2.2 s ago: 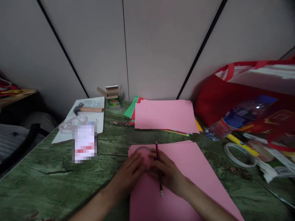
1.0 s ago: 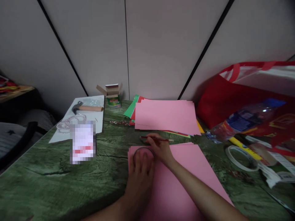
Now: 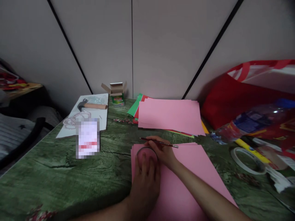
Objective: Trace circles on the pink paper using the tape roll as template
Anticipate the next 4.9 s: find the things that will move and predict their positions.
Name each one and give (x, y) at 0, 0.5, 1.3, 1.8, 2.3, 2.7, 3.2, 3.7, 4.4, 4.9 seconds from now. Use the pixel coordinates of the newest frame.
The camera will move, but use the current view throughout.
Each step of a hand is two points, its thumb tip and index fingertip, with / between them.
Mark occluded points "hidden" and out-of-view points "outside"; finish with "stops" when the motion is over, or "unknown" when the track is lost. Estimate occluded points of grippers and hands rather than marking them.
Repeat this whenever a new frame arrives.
red pencil: (159, 142) (160, 141) (163, 139) (159, 134) (136, 132) (129, 138) (131, 134) (141, 132) (150, 130) (162, 136)
left hand: (157, 175)/(157, 163) (158, 176)/(158, 163) (151, 171)/(157, 159) (150, 172)/(157, 158) (157, 174)/(156, 161) (156, 175)/(157, 161) (155, 175)/(157, 161) (154, 171)/(157, 162) (156, 175)/(156, 162) (148, 165)/(156, 161)
right hand: (149, 141)/(147, 139) (151, 140)/(148, 139) (152, 137)/(151, 136) (152, 136)/(151, 137) (133, 138)/(131, 137) (129, 145)/(126, 146) (131, 142)/(128, 142) (138, 136)/(137, 137) (145, 135)/(145, 135) (155, 138)/(154, 139)

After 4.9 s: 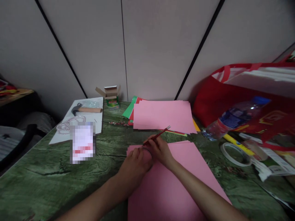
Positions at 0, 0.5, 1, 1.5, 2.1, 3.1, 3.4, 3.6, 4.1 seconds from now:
red pencil: (156, 136) (157, 135) (167, 146) (173, 154) (176, 180) (157, 215) (148, 210) (150, 210) (174, 209)
left hand: (143, 165)/(151, 161) (140, 165)/(151, 158) (141, 164)/(149, 161) (139, 164)/(148, 165) (140, 163)/(147, 168) (142, 159)/(147, 162) (143, 159)/(145, 162) (142, 160)/(145, 162) (143, 160)/(148, 162)
right hand: (149, 139)/(148, 140) (150, 139)/(150, 139) (157, 147)/(153, 149) (161, 152)/(158, 152) (163, 169)/(159, 166) (148, 200)/(140, 195) (138, 191)/(137, 190) (141, 190)/(141, 192) (161, 191)/(155, 193)

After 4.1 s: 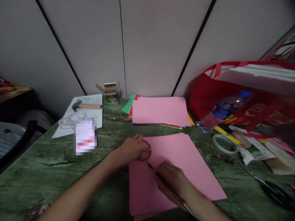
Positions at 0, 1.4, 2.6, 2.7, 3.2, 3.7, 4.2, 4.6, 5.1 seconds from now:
red pencil: (169, 187) hidden (124, 134) (125, 132) (208, 135) (207, 154) (188, 132) (187, 131) (181, 137)
thin gray tape roll: (142, 150) (142, 150) (141, 151) (141, 151) (141, 149) (136, 148) (156, 147) (162, 147) (161, 146)
left hand: (142, 150)/(147, 152) (142, 151)/(145, 154) (143, 163)/(149, 149) (144, 163)/(150, 150) (136, 160)/(149, 149) (126, 156)/(133, 157) (148, 159)/(152, 158) (157, 159)/(161, 159) (157, 158)/(162, 158)

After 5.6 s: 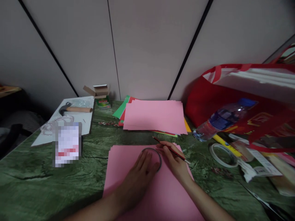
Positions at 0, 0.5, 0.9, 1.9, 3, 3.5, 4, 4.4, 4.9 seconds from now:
red pencil: (171, 150) (170, 150) (169, 149) (147, 133) (138, 137) (132, 140) (134, 137) (140, 133) (151, 129)
left hand: (143, 173)/(158, 164) (146, 174)/(161, 164) (148, 173)/(159, 164) (151, 176)/(159, 166) (153, 177)/(162, 165) (154, 178)/(162, 167) (154, 177)/(161, 166) (152, 179)/(160, 166) (151, 178)/(159, 166)
right hand: (165, 147)/(161, 144) (165, 147)/(161, 143) (164, 147)/(160, 143) (143, 132)/(143, 135) (136, 142)/(133, 145) (132, 145)/(129, 147) (134, 142)/(131, 143) (138, 136)/(136, 139) (148, 132)/(147, 135)

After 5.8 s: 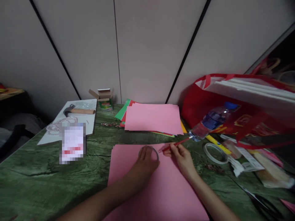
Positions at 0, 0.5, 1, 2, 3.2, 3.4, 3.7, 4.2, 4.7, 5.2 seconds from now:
red pencil: (176, 144) (176, 147) (181, 165) (181, 184) (150, 191) (148, 189) (145, 189) (165, 200) (183, 197) (197, 197)
left hand: (148, 167)/(158, 164) (148, 166)/(156, 167) (148, 162)/(155, 167) (153, 160)/(153, 164) (146, 162)/(157, 156) (145, 163)/(156, 155) (145, 163)/(157, 155) (146, 163)/(157, 155) (146, 160)/(156, 156) (146, 164)/(146, 166)
right hand: (171, 144)/(169, 146) (170, 148)/(168, 148) (170, 161)/(169, 162) (172, 177)/(165, 170) (148, 191)/(142, 176) (151, 193)/(141, 171) (149, 195)/(140, 175) (160, 198)/(152, 189) (175, 187)/(167, 181) outside/(184, 181)

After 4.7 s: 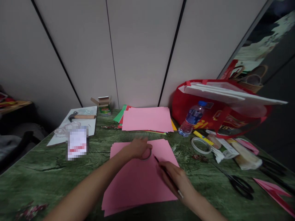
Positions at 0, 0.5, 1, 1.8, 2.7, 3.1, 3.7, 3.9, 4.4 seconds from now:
red pencil: (168, 177) (182, 179) (181, 178) (187, 150) (169, 125) (166, 127) (159, 129) (158, 130) (155, 131)
thin gray tape roll: (144, 150) (144, 150) (144, 149) (161, 149) stops
left hand: (141, 154)/(149, 150) (140, 156)/(141, 158) (138, 156)/(144, 156) (157, 164)/(161, 157) (160, 164)/(162, 157) (159, 163)/(162, 155) (166, 165)/(166, 156) stops
right hand: (162, 171)/(157, 166) (177, 208)/(171, 167) (172, 191)/(168, 169) (180, 148)/(176, 148) (164, 125)/(163, 129) (161, 128)/(161, 132) (157, 132)/(155, 130) (155, 133)/(153, 132) (154, 134)/(151, 133)

